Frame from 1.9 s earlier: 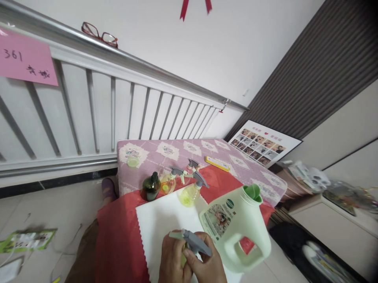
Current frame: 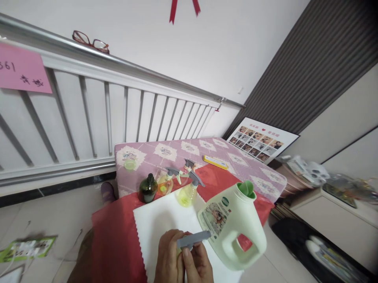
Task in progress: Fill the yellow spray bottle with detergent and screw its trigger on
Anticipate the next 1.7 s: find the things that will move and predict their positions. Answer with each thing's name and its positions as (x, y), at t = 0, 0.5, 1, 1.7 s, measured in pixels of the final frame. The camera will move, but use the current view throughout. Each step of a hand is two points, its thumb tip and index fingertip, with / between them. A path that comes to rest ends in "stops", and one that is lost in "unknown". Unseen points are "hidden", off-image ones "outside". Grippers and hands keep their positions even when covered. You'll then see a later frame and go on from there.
right hand: (186, 246)/(185, 234) (182, 255)/(182, 237) unknown

